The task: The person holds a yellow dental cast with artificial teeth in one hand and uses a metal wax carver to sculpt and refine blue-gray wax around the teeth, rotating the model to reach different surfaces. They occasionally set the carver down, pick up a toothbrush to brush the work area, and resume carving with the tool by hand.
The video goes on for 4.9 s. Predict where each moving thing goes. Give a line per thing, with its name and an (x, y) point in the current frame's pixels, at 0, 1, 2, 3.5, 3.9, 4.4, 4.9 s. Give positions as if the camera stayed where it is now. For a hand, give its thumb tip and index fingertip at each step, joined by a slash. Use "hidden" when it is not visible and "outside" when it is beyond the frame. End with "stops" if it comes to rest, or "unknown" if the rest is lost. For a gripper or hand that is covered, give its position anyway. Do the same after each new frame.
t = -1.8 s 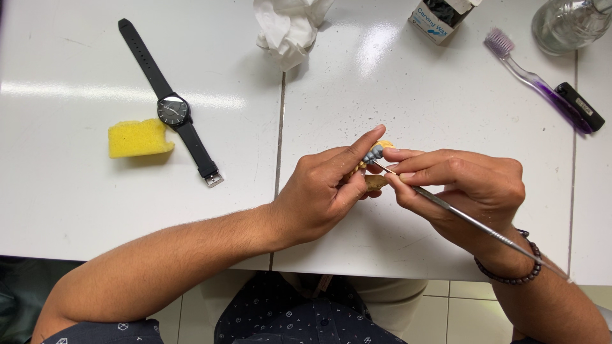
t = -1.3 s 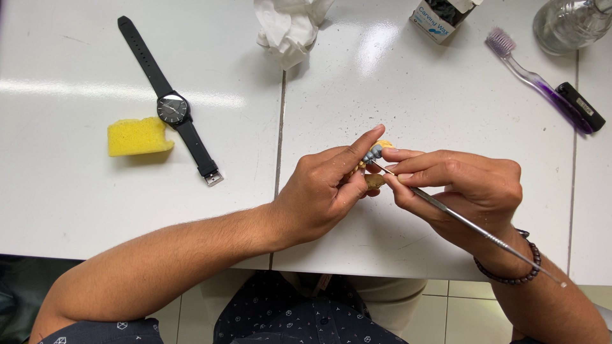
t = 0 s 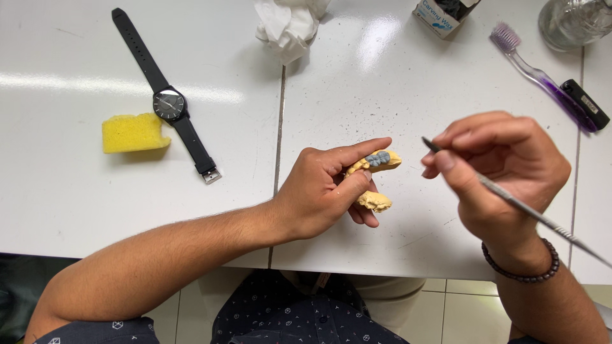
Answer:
yellow dental cast with blue-gray wax: (373, 170) (373, 168) (349, 183) stops
metal wax carver: (517, 204) (481, 201) (471, 236) (457, 251) (456, 252) stops
left hand: (364, 175)/(391, 143) (382, 190)/(404, 148) (340, 160)/(370, 174) (345, 162)/(358, 172) stops
right hand: (447, 150)/(457, 144) (398, 168)/(413, 139) (399, 207)/(411, 200) (384, 210)/(403, 210) (385, 211)/(404, 210) (384, 211)/(404, 212) (386, 213)/(405, 215)

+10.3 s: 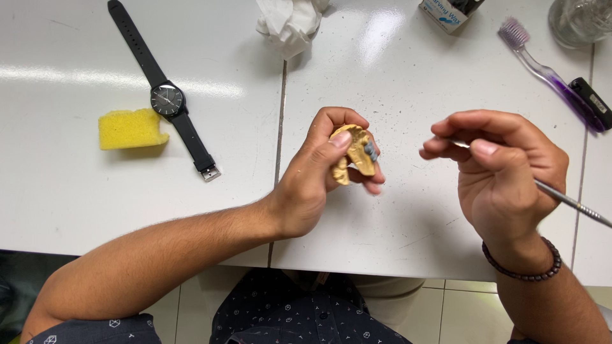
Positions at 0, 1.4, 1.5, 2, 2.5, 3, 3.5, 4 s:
yellow dental cast with blue-gray wax: (354, 154) (378, 179) (379, 179) (377, 180) (381, 187) (378, 184) (377, 184) (385, 190)
metal wax carver: (537, 184) (507, 217) (507, 217) (504, 221) (510, 200) (496, 229) (494, 233) (549, 197)
left hand: (341, 134)/(366, 128) (392, 214)/(375, 170) (392, 212)/(376, 170) (393, 210)/(378, 164) (394, 220)/(371, 161) (397, 220)/(371, 164) (396, 221)/(374, 163) (391, 216)/(370, 163)
right hand: (486, 142)/(459, 124) (416, 173)/(438, 174) (415, 171)/(436, 172) (412, 177)/(430, 176) (429, 166)/(443, 163) (402, 180)/(427, 177) (401, 182)/(424, 181) (504, 159)/(462, 134)

